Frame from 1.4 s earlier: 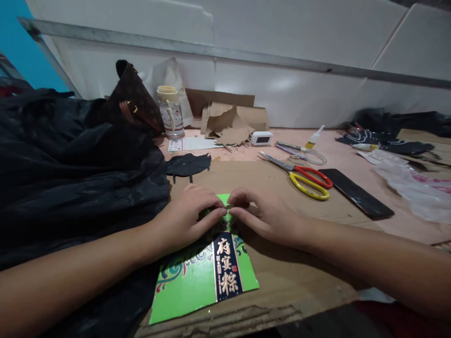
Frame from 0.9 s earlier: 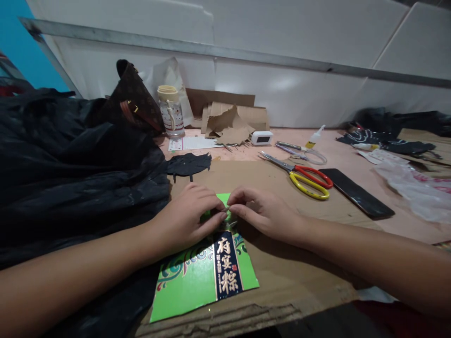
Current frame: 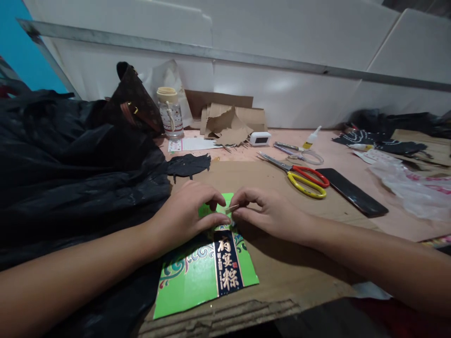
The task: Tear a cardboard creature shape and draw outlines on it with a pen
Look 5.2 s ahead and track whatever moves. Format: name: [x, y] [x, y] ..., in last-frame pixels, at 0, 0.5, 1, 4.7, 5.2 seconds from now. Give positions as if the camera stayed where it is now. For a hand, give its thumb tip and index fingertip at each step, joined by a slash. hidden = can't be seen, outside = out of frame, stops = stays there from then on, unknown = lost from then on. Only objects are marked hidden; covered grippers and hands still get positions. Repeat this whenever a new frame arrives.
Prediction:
strip of clear tape: [231, 215] [240, 230] [231, 218] hidden hidden
left hand: [231, 219]/[222, 208] [230, 226]/[230, 223] [228, 210]/[230, 204] [210, 202]/[212, 198] [214, 226]/[208, 193]
right hand: [235, 212]/[231, 212] [244, 214]/[245, 214] [229, 206]/[230, 200] unknown

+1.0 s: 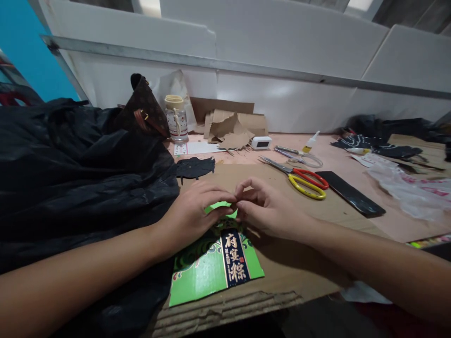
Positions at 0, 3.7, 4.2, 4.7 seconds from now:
left hand: [235, 208]/[236, 203] [217, 202]/[218, 198] [221, 225]/[214, 194] [219, 225]/[211, 193]

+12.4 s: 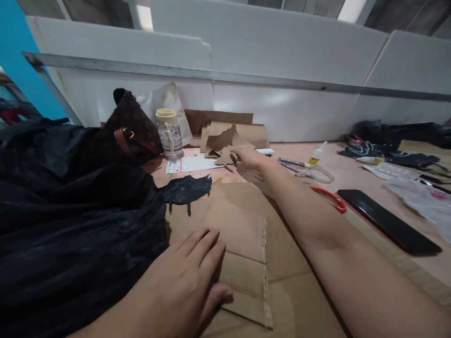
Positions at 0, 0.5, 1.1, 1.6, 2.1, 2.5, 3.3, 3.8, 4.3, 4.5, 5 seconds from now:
cardboard sheet with one green printed side: [234, 263] [234, 263] [234, 263] [234, 263] [234, 263] [245, 266] [257, 287] [258, 299] [258, 299] [242, 284] [255, 280]
brown cardboard creature cutout: [231, 154] [231, 154] [232, 155] [232, 157] [231, 154] [232, 129] [257, 229] [257, 219] [258, 230] [267, 222] [290, 194]
left hand: [230, 288]/[226, 245] [226, 280]/[227, 241] [225, 276]/[230, 240] [225, 275]/[231, 239] [227, 279]/[232, 240] [221, 260]/[240, 245] [220, 269]/[239, 254] [162, 256]/[170, 220] [183, 241]/[183, 219] [204, 214]/[192, 195] [270, 321]/[244, 238]

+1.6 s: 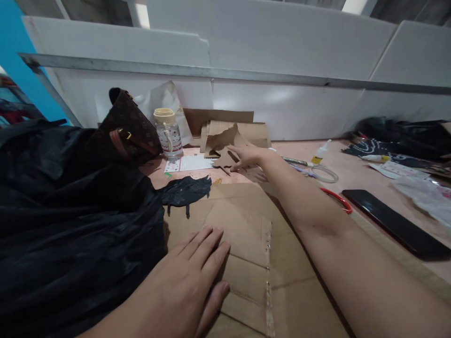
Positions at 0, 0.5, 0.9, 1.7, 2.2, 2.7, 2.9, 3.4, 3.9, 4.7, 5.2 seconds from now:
cardboard sheet with one green printed side: [238, 268] [238, 268] [245, 276] [257, 301] [258, 316] [258, 316] [242, 294] [256, 289] [263, 263] [249, 262] [248, 262]
brown cardboard creature cutout: [233, 158] [232, 154] [231, 126] hidden [277, 258] hidden hidden hidden hidden [245, 244] [251, 249]
left hand: [225, 282]/[231, 243] [226, 286]/[232, 245] [220, 266]/[240, 249] [219, 275]/[240, 259] [160, 261]/[169, 223] [182, 245]/[182, 222] [204, 216]/[191, 196] [272, 332]/[245, 242] [256, 311]/[256, 269] [275, 326]/[273, 294] [272, 333]/[273, 300]
right hand: [231, 170]/[226, 148] [232, 165]/[227, 137] [242, 122]/[239, 123] [258, 202]/[262, 204] [258, 200]/[257, 199] [258, 205]/[255, 207] [261, 201]/[256, 203] [278, 177]/[275, 178] [271, 186]/[269, 187] [256, 206]/[251, 209] [261, 220]/[257, 213]

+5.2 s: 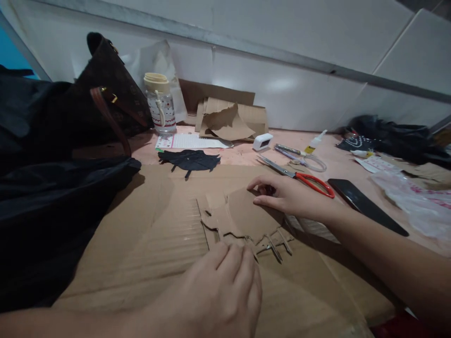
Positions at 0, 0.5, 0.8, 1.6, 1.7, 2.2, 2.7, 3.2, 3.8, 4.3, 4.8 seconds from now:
cardboard sheet with one green printed side: [236, 235] [231, 231] [231, 231] [244, 226] [244, 226] [241, 226] [243, 214] [234, 260] [226, 224] [240, 225] [239, 236]
brown cardboard creature cutout: [245, 215] [241, 220] [238, 208] [247, 200] [246, 199] [242, 203] [270, 163] [269, 142] [261, 149] [243, 178] [240, 209]
left hand: [253, 290]/[257, 265] [254, 287]/[257, 266] [256, 288]/[258, 270] [228, 196]/[227, 188] [220, 189]/[221, 183] [217, 191]/[214, 182] [222, 201]/[222, 192] [253, 316]/[246, 272] [230, 252]/[232, 208] [208, 270]/[222, 233] [222, 266]/[218, 229]
right hand: [252, 199]/[248, 192] [260, 252]/[236, 200] [258, 240]/[238, 195] [265, 205]/[255, 184] [266, 195]/[258, 183] [266, 195]/[261, 186] [296, 157]/[288, 151] [294, 151]/[288, 143] [292, 153]/[285, 145] [272, 170]/[266, 165] [256, 192]/[249, 190]

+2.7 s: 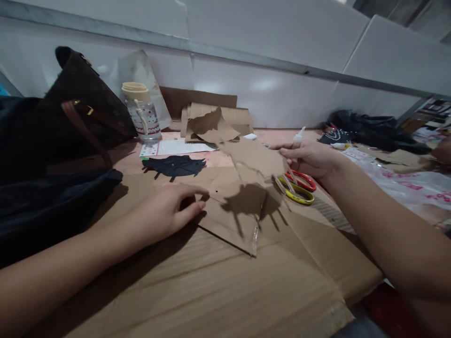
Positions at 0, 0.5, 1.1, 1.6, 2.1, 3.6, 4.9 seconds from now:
cardboard sheet with one green printed side: [229, 214] [222, 260] [213, 225] [227, 225] [224, 236] [233, 234] [230, 232]
brown cardboard creature cutout: [254, 161] [250, 142] [243, 149] [227, 178] [226, 209] [231, 191] [231, 209]
left hand: [207, 203]/[209, 195] [240, 312]/[234, 270] [218, 252]/[218, 209] [195, 273]/[210, 235] [208, 267]/[205, 231] [185, 219]/[202, 212] [197, 190]/[206, 194]
right hand: [276, 154]/[269, 149] [273, 149]/[268, 142] [271, 151]/[265, 144] [253, 169]/[248, 164] [241, 191]/[236, 190] [253, 173]/[254, 171] [254, 197]/[252, 198]

